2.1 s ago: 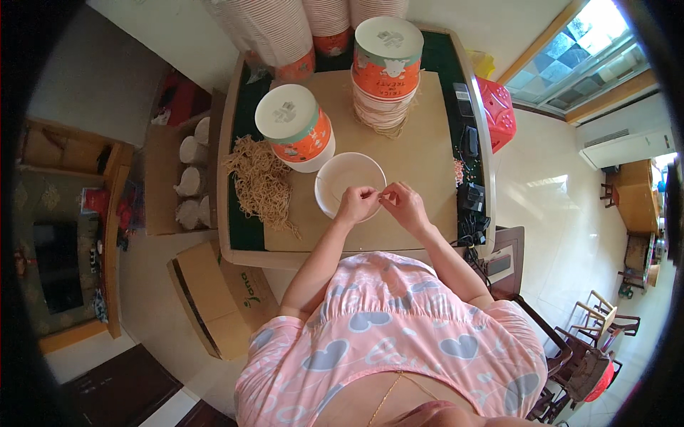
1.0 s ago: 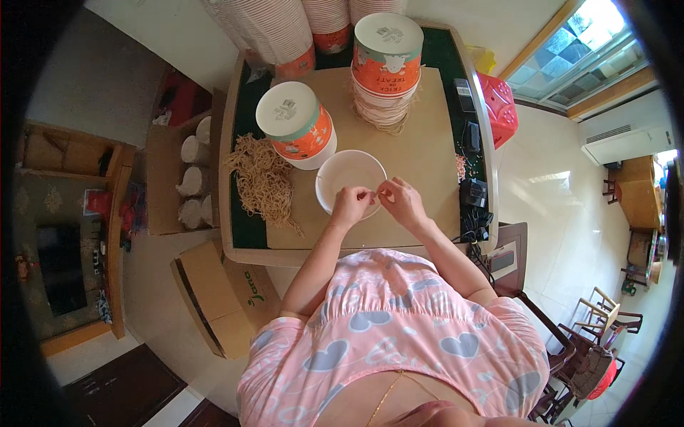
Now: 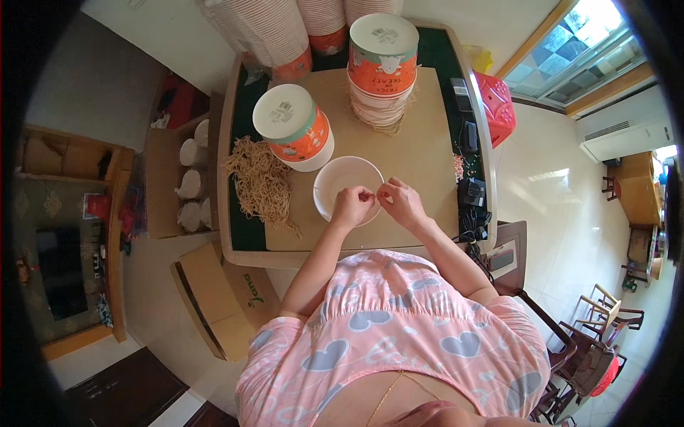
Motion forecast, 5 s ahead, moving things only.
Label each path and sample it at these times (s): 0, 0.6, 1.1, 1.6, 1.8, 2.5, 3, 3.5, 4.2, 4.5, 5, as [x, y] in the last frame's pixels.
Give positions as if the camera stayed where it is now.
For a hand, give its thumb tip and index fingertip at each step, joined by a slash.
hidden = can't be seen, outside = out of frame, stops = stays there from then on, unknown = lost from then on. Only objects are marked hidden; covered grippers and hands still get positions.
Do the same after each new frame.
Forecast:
orange Halloween paper bucket: [347, 190] [347, 190] [341, 189] [348, 189] [347, 188] [385, 200] [394, 218] [390, 29] [387, 21] [382, 28] [379, 50]
left hand: [372, 197]/[369, 197] [368, 196]/[367, 200] [373, 196]/[373, 199] [372, 205]/[369, 206] [383, 211]/[383, 212] [350, 181]/[348, 181] [360, 207]/[364, 220] [332, 6]/outside [335, 50]/[336, 39] [303, 80]/[303, 67] [255, 116]/[248, 126]
right hand: [382, 198]/[382, 196] [382, 197]/[383, 196] [381, 199]/[381, 193] [386, 196]/[389, 193] [388, 197]/[389, 195] [410, 176]/[407, 174] [416, 206]/[416, 211] [441, 75]/[434, 44] [435, 47]/[434, 23] [416, 24]/[411, 11] [406, 61]/[400, 49]

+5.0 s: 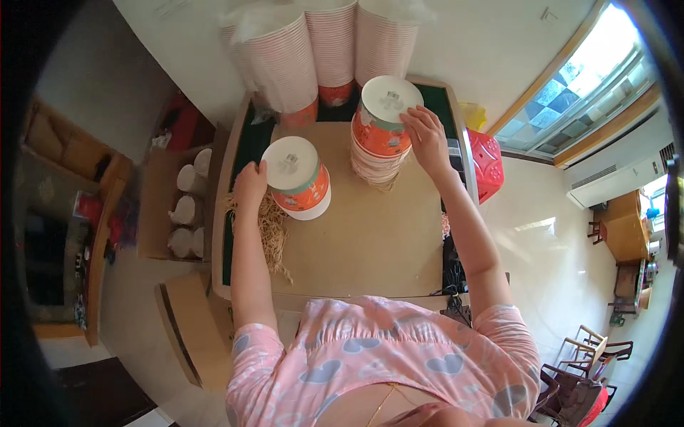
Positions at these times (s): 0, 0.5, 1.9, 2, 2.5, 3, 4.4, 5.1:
orange Halloween paper bucket: [296, 173] [298, 166] [369, 241] [364, 245] [351, 233] [342, 237] [344, 236] [337, 251]
left hand: [263, 161]/[255, 170] [267, 152]/[263, 160] [328, 264]/[326, 269] [329, 251]/[324, 253] [321, 240]/[316, 235] [311, 240]/[305, 235] [369, 279]/[368, 261] [338, 285]/[339, 281]
right hand: [409, 128]/[405, 116] [412, 154]/[404, 140] [391, 218]/[396, 216] [389, 220]/[390, 218] [370, 302]/[353, 295] [408, 293]/[394, 283] [427, 226]/[426, 220] [435, 242]/[432, 223]

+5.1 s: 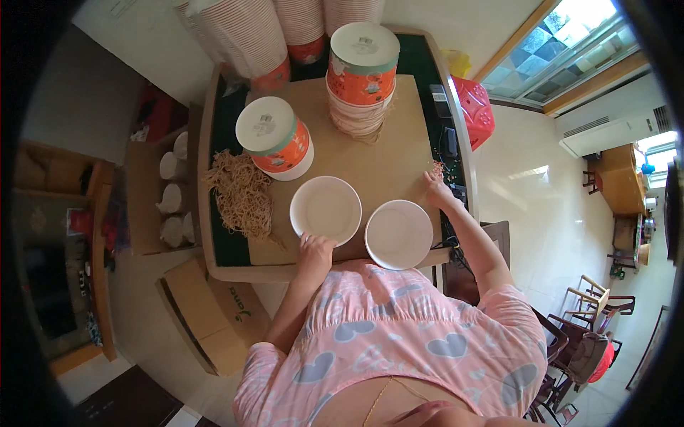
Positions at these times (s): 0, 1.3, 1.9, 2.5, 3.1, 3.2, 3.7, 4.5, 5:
orange Halloween paper bucket: [399, 234] [399, 188] stops
tan twine piece: hidden hidden hidden hidden [219, 210] [239, 216] [348, 241] [368, 232] [369, 227]
left hand: [332, 248]/[333, 243] [256, 200]/[255, 199] [247, 190]/[245, 190] [232, 179]/[231, 181] [203, 181]/[206, 181] [226, 187]/[230, 186] [348, 258]/[344, 254] [357, 231]/[350, 220] [341, 245]/[336, 231]
right hand: [429, 191]/[424, 172] [427, 174]/[425, 165] [437, 175]/[433, 165] [426, 179]/[420, 170] [344, 217]/[335, 210] [326, 216]/[317, 213] [353, 217]/[344, 225] [376, 220]/[371, 223] [373, 217]/[372, 219]

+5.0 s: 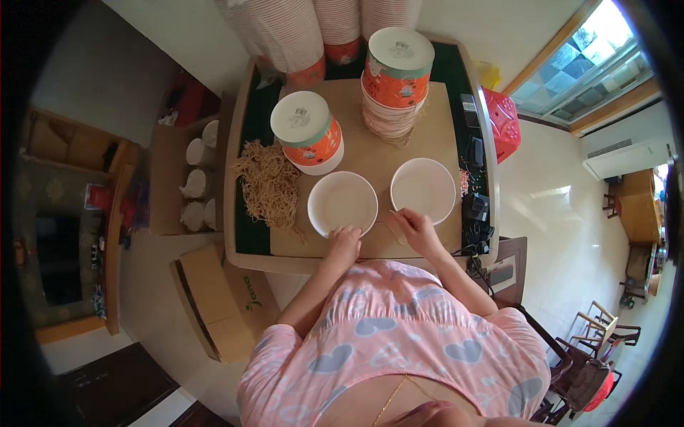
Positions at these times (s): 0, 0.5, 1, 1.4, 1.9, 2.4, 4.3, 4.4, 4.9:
tan twine piece: [391, 227] [370, 213] [358, 215] [357, 214] [360, 216] hidden [365, 219] [365, 219] [371, 221]
left hand: [362, 244]/[358, 230] [352, 215]/[353, 203] [347, 221]/[351, 203] [350, 221]/[354, 202] [353, 221]/[359, 202] [364, 213]/[367, 207] [360, 210]/[363, 219] [358, 211]/[362, 220] [365, 215]/[369, 223]
right hand: [396, 217]/[395, 220] [373, 213]/[370, 212] [365, 213]/[364, 212] [366, 213]/[365, 212] [365, 212]/[363, 210] [371, 213]/[370, 212] [375, 225]/[371, 217] [375, 224]/[369, 212] [376, 221]/[377, 219]

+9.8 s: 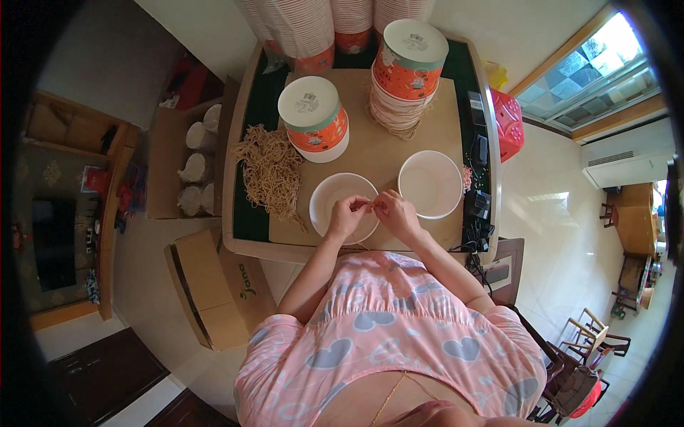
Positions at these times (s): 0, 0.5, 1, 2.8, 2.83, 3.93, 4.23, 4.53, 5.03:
left hand: [368, 206]/[369, 203] [377, 216]/[374, 213] [377, 217]/[374, 213] [364, 207]/[366, 207] [364, 207]/[366, 207] [362, 206]/[365, 209] [359, 202]/[363, 206] stops

